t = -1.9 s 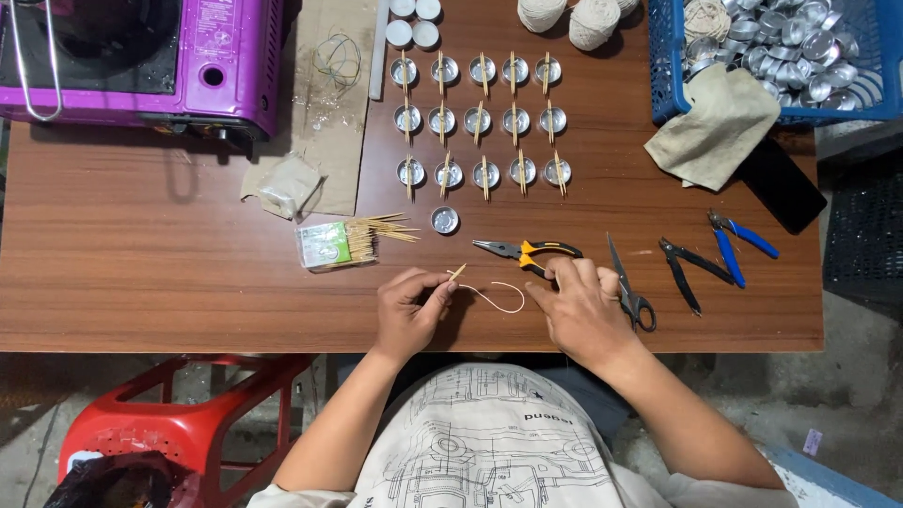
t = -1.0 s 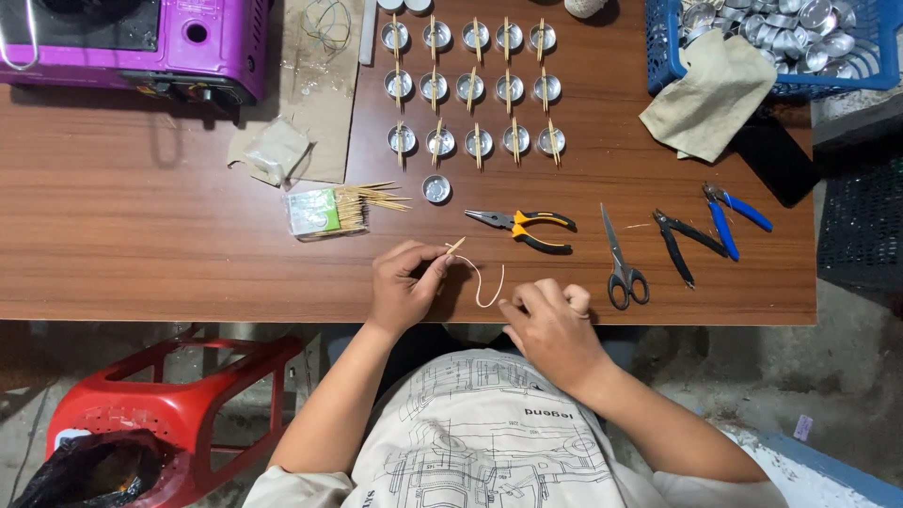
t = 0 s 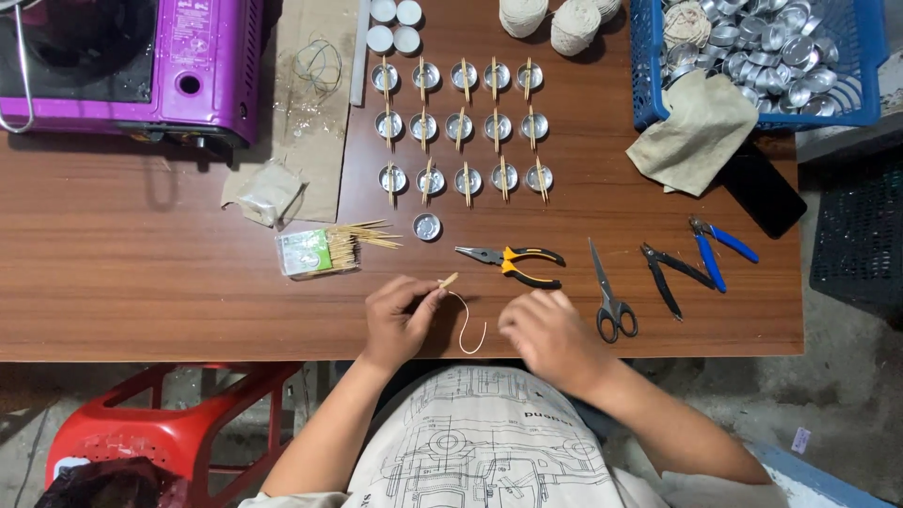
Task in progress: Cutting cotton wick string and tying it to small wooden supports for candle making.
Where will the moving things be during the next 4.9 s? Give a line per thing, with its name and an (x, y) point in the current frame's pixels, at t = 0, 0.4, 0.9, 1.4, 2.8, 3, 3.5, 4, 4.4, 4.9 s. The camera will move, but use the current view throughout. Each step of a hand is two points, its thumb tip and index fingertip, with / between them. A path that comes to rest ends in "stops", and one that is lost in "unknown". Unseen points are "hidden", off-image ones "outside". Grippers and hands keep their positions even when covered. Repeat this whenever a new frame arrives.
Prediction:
wooden toothpick pair with short wick: (446, 282) (474, 282) (474, 291) (474, 296) (476, 292) (477, 295) (484, 297) (482, 298) (475, 308) (484, 306)
left hand: (444, 288)/(445, 282) (472, 291)/(472, 288) (474, 295)/(475, 294) (474, 299)/(473, 301) (471, 300)/(469, 303) (472, 305)/(469, 307) (476, 299)/(478, 299) (469, 287)/(467, 281) (464, 298)/(464, 287) (470, 312)/(476, 315)
right hand: (501, 328)/(503, 328) (496, 290)/(497, 271) (485, 289)/(474, 284) (483, 294)/(470, 288) (481, 291)/(477, 292) (482, 292)/(480, 296) (485, 293)/(490, 301) (486, 294)/(484, 297) (481, 302)/(479, 301) (485, 297)/(507, 311)

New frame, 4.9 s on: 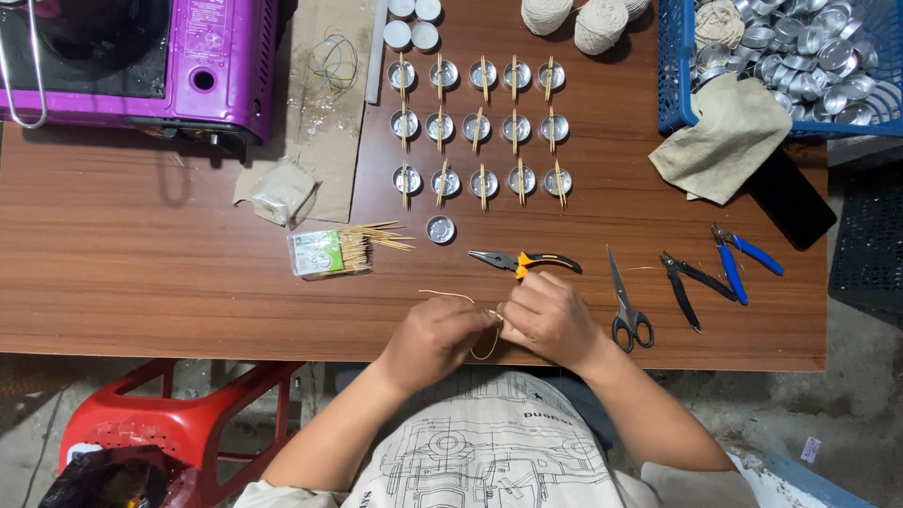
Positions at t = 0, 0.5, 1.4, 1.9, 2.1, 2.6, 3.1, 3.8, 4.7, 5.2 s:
wooden toothpick pair with short wick: (498, 316) (506, 302) (508, 304) (507, 330) (504, 332) (503, 333) (519, 321) (504, 324) (515, 323) (474, 288)
left hand: (483, 321)/(490, 325) (504, 325)/(496, 306) (505, 321)/(502, 312) (495, 324)/(496, 323) (492, 324)/(491, 315) (492, 316)/(489, 295) (520, 349)/(522, 338) (501, 342)/(500, 331) (509, 336)/(505, 326) (473, 303)/(472, 292)
right hand: (499, 306)/(522, 321) (513, 287)/(519, 298) (511, 300)/(514, 301) (509, 331)/(516, 336) (503, 335)/(510, 337) (504, 331)/(511, 337) (528, 310)/(531, 318) (515, 325)/(515, 331) (549, 320)/(537, 312) (527, 286)/(526, 250)

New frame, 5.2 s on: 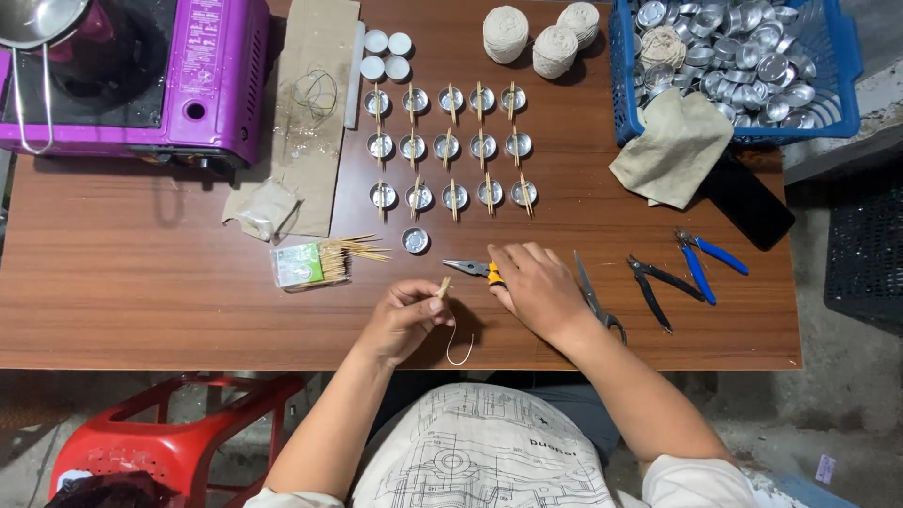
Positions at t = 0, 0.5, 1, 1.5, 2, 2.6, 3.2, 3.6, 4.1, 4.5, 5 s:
wooden toothpick pair with short wick: (443, 289) (435, 282) (435, 281) (437, 300) (442, 307) (447, 307) (447, 304) (445, 304) (445, 305) (448, 305) (449, 297)
yellow and black needle-nose pliers: (495, 274) (507, 235) (511, 310) (493, 318) (498, 322) (504, 325) (500, 322) (502, 319) (501, 322) (503, 322) (502, 314)
left hand: (442, 303)/(441, 293) (436, 297)/(435, 289) (435, 297)/(438, 291) (428, 298)/(427, 291) (420, 292)/(428, 292) (425, 293)/(432, 293) (420, 288)/(430, 289) stops
right hand: (497, 289)/(494, 253) (506, 250)/(498, 222) (511, 329)/(491, 301) (494, 336)/(481, 292) (496, 338)/(482, 297) (498, 336)/(485, 299) (491, 334)/(478, 299) (494, 333)/(483, 294) (493, 335)/(480, 300) (495, 334)/(481, 299) (500, 329)/(481, 296)

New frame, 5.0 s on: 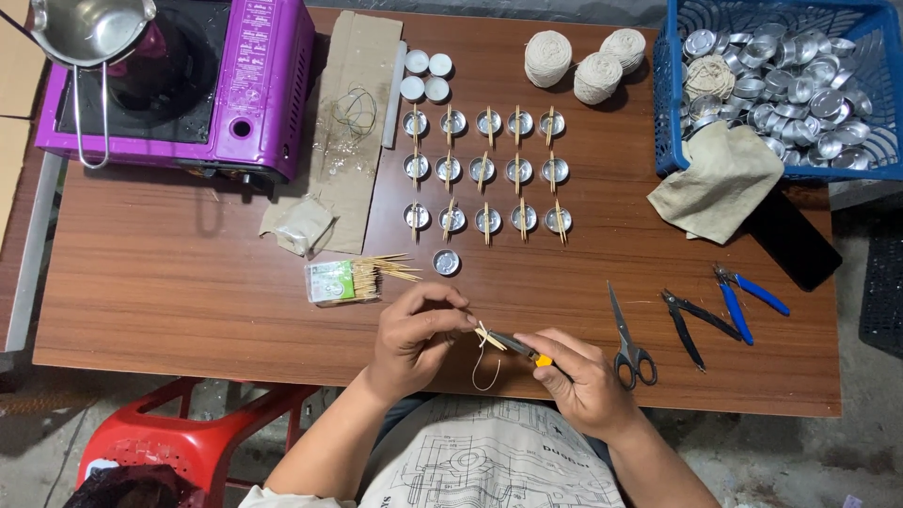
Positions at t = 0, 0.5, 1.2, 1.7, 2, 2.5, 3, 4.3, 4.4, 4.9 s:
wooden toothpick pair with short wick: (488, 337) (487, 331) (489, 327) (491, 335) (489, 339) (485, 334) (474, 321) (492, 308) (492, 309) (491, 318)
yellow and black needle-nose pliers: (540, 357) (541, 354) (542, 351) (546, 360) (544, 361) (538, 356) (537, 343) (546, 334) (546, 334) (544, 346)
left hand: (457, 320)/(472, 324) (474, 330)/(478, 324) (477, 329)/(477, 319) (480, 341)/(475, 336) (479, 337)/(472, 335) (472, 320)/(472, 319) (480, 323)/(480, 323) (484, 331)/(489, 316) (485, 327)/(493, 321) (490, 343)/(493, 334)
right hand: (538, 374)/(517, 334) (532, 371)/(521, 330) (534, 366)/(521, 329) (536, 377)/(525, 336) (535, 380)/(523, 337) (529, 373)/(521, 334) (525, 359)/(523, 321) (525, 349)/(537, 312) (525, 349)/(533, 311) (534, 361)/(527, 323)

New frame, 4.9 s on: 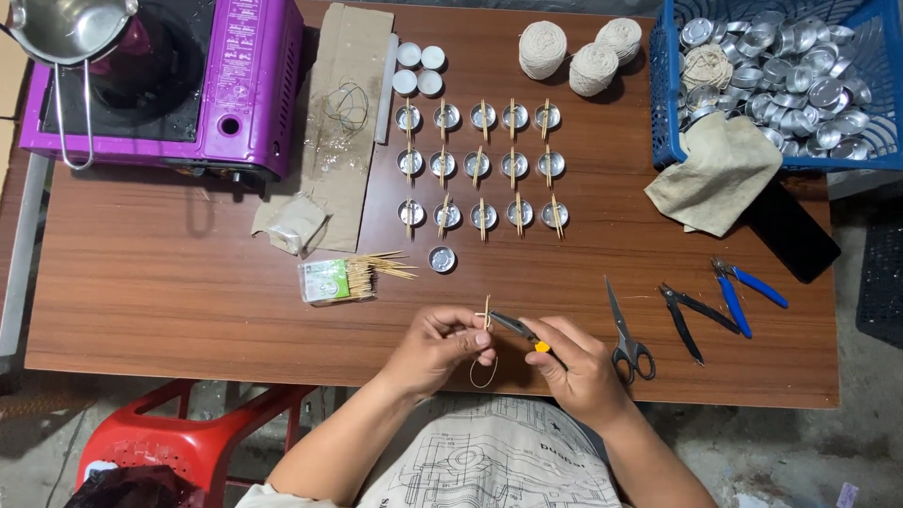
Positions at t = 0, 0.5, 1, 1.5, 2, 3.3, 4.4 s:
wooden toothpick pair with short wick: (487, 315) (486, 341) (481, 329) (486, 319) (476, 313) (519, 350) (523, 349)
yellow and black needle-nose pliers: (540, 343) (536, 358) (535, 352) (537, 339) (550, 321) (545, 289) (545, 289)
left hand: (486, 341)/(489, 331) (458, 325)/(469, 322) (467, 313)/(468, 283) (500, 358)/(500, 351) (482, 354)/(489, 351) (515, 389)/(524, 385) (521, 386)/(514, 383)
right hand: (531, 358)/(523, 320) (535, 370)/(508, 347) (527, 366)/(509, 335) (529, 353)/(517, 321) (541, 333)/(538, 297) (527, 350)/(518, 343) (527, 341)/(524, 344)

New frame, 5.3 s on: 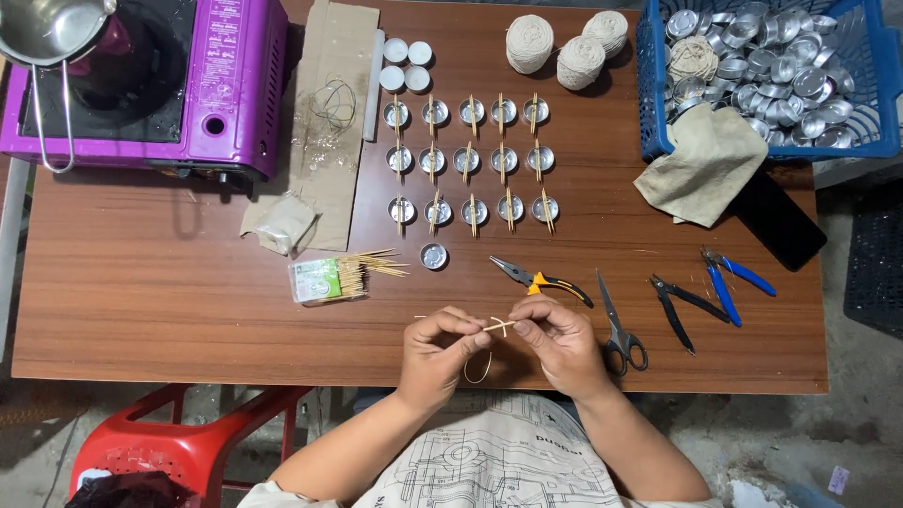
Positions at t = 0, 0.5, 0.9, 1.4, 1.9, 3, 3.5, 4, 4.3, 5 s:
wooden toothpick pair with short wick: (499, 326) (491, 324) (435, 264) stops
single wooden toothpick: hidden hidden hidden hidden hidden hidden (419, 303) (479, 333) stops
left hand: (494, 338)/(483, 333) (478, 336)/(481, 330) (441, 285)/(439, 283) (428, 276)/(418, 275) (433, 277)/(416, 279) (374, 263)/(383, 267) (410, 288)/(411, 281) (484, 331)/(479, 319) (481, 322)/(479, 310) (485, 323)/(483, 312)
right hand: (514, 321)/(508, 318) (504, 315)/(497, 312) (506, 325)/(501, 309) (501, 341)/(498, 327) (501, 342)/(497, 327) (541, 328)/(536, 320) (525, 334)/(523, 320) (482, 339)/(483, 347) (479, 344)/(483, 356) (478, 344)/(485, 356)

